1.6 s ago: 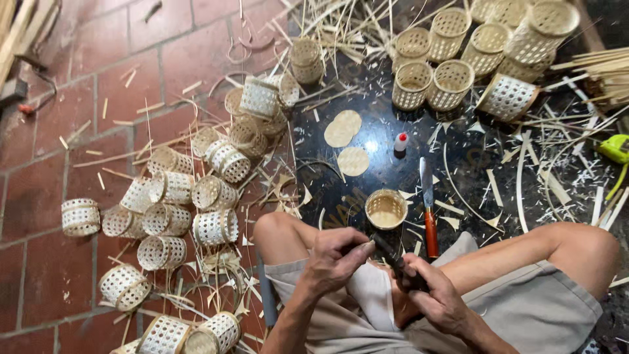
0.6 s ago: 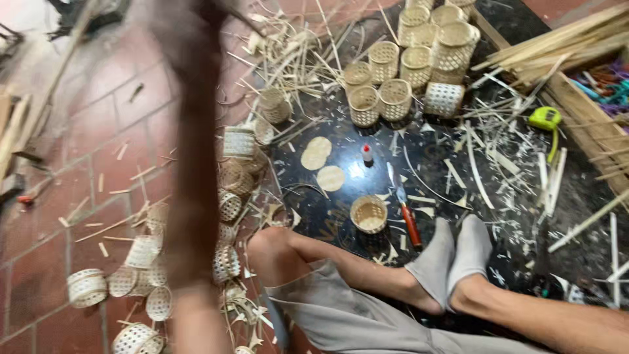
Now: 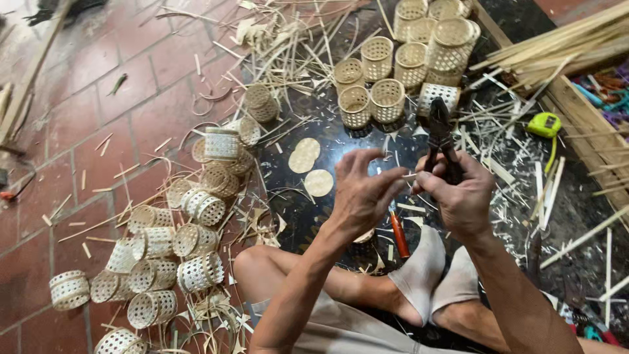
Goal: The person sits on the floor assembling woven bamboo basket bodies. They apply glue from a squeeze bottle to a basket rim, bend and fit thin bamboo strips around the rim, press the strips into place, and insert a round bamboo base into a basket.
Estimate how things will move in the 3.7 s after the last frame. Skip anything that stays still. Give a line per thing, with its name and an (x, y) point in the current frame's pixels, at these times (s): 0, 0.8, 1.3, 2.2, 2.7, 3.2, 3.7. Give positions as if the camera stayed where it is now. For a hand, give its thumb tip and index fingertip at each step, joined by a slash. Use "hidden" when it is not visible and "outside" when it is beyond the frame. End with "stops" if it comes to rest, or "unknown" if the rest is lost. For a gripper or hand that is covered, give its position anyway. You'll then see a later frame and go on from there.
dark metal pliers: (440, 138) (442, 183) (423, 196) (412, 203) (445, 192) (431, 194) (431, 194)
thin bamboo strip: (410, 178) (416, 163) (402, 171) (391, 175) (392, 189) (393, 204) (301, 219)
left hand: (398, 180)/(396, 172) (409, 168)/(412, 165) (395, 178)/(395, 176) (390, 179)/(383, 179) (322, 153)/(327, 149) (313, 169)/(323, 178) (218, 186)/(231, 200)
right hand: (423, 171)/(432, 166) (450, 208)/(453, 203) (425, 226)/(426, 217) (417, 235)/(408, 215) (446, 209)/(446, 198) (429, 210)/(429, 201) (340, 214)/(333, 208)

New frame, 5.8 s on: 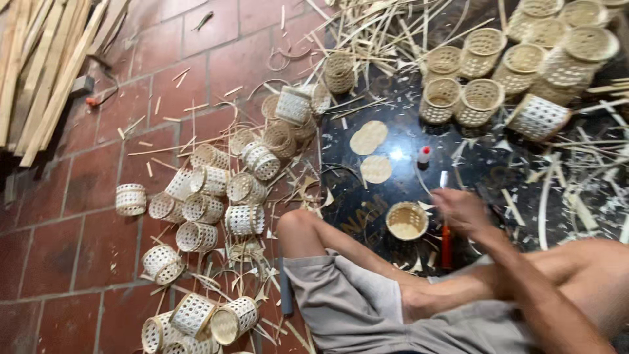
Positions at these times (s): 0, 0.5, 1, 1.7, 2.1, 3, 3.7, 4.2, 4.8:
thin bamboo strip: (425, 185) (433, 195) (442, 205) (442, 205) (442, 205) (442, 205) (437, 212) (416, 262) (442, 292)
right hand: (428, 199)/(427, 196) outside unknown

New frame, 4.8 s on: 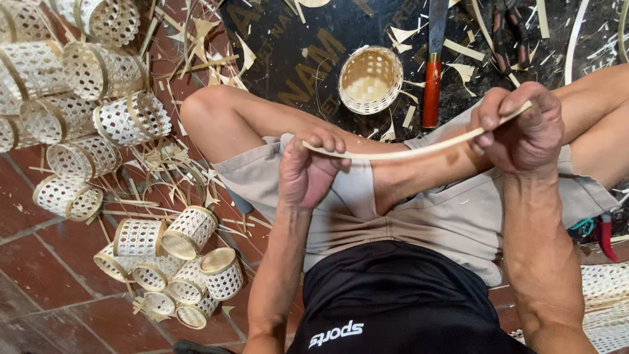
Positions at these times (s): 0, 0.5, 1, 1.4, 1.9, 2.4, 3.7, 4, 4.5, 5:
thin bamboo strip: (418, 151) (493, 80) (521, 67) (532, 64) (527, 52) (512, 59) (427, 103) (385, 76) (373, 42) (370, 39)
small woven bamboo basket: (371, 81) (371, 81) (375, 74) (392, 99) (388, 95) (360, 66) (365, 72) stops
left hand: (296, 143)/(315, 144) (318, 112)/(319, 98) (342, 86)/(334, 70) (364, 111)/(358, 93) (349, 89)/(352, 84) (341, 41)/(346, 33) (310, 101)/(322, 86) (345, 142)/(351, 131) (346, 119)/(353, 103) (347, 120)/(355, 103)
right hand: (536, 112)/(506, 119) (600, 108)/(572, 114) (611, 98)/(590, 100) (621, 84)/(602, 87) (626, 72)/(609, 72) outside/(622, 65) (544, 58)/(520, 71) (433, 124)/(423, 117) (389, 121)/(382, 109) (377, 115)/(381, 107)

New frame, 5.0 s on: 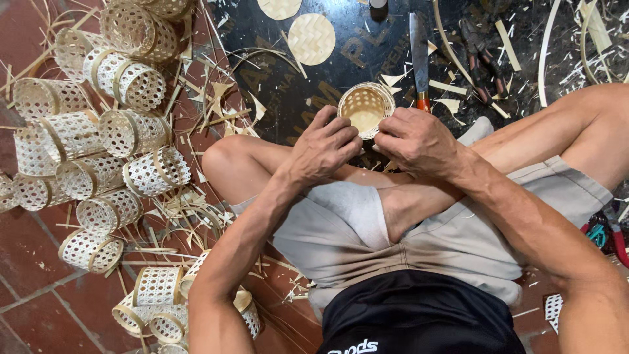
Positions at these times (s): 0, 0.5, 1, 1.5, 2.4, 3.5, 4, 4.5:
thin bamboo strip: (367, 86) (366, 83) (365, 86) (366, 90) (365, 91) (318, 146) (318, 152) (338, 165)
small woven bamboo basket: (366, 110) (365, 107) (366, 110) (367, 114) (364, 114) (330, 179) (324, 183) (340, 193)
left hand: (352, 155)/(358, 140) (354, 155)/(360, 140) (356, 155)/(363, 140) (353, 156)/(363, 139) (355, 141)/(361, 134) (329, 203)/(327, 190) (316, 209)/(317, 194) (337, 229)/(339, 214)
right hand: (379, 149)/(382, 141) (367, 127)/(371, 128) (373, 132)/(378, 130) (381, 141)/(380, 135) (384, 135)/(382, 130) (341, 158)/(338, 150) (311, 148)/(314, 139) (355, 174)/(354, 163)

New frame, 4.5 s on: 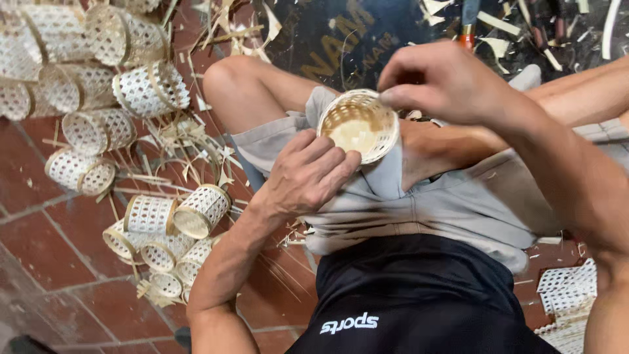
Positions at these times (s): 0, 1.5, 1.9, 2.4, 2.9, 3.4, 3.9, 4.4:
thin bamboo strip: (362, 93) (356, 116) (358, 121) (356, 123) (352, 117) (352, 118) (351, 114) (356, 112)
small woven bamboo basket: (359, 127) (360, 137) (360, 137) (356, 139) (353, 135) (354, 140) (351, 139) (360, 134)
left hand: (349, 168)/(356, 150) (361, 167)/(354, 155) (362, 164)/(348, 166) (359, 168)/(347, 162) (355, 172)/(359, 145) (361, 176)/(364, 158) (360, 173)/(363, 151) (374, 171)/(372, 158)
right hand: (380, 106)/(380, 94) (387, 152)/(402, 143) (383, 152)/(401, 147) (384, 157)/(399, 151) (383, 160)/(394, 150) (395, 170)/(379, 156) (392, 164)/(375, 151) (390, 152)/(382, 132)

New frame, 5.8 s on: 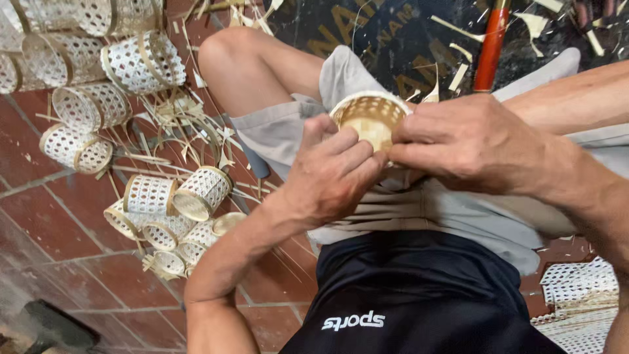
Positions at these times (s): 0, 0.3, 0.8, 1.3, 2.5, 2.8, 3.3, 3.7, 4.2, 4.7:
thin bamboo strip: (371, 94) (369, 92) (375, 89) (384, 96) (385, 89) (398, 106) (372, 136) stops
small woven bamboo basket: (371, 124) (371, 120) (376, 122) (383, 124) (388, 129) (393, 142) (371, 158) stops
left hand: (379, 170)/(380, 158) (378, 175)/(380, 165) (372, 174)/(380, 158) (378, 182)/(382, 174) (359, 179)/(368, 168) (381, 168)/(372, 154) (344, 152)/(349, 120) (353, 151)/(347, 132) (368, 148)/(346, 143) (347, 161)/(337, 139)
right hand: (416, 167)/(390, 145) (422, 161)/(398, 150) (419, 167)/(397, 150) (418, 181)/(423, 174) (450, 126)/(445, 103) (433, 128)/(429, 103) (402, 141)/(408, 118) (401, 149)/(405, 128) (401, 146)/(392, 125) (404, 148)/(404, 123)

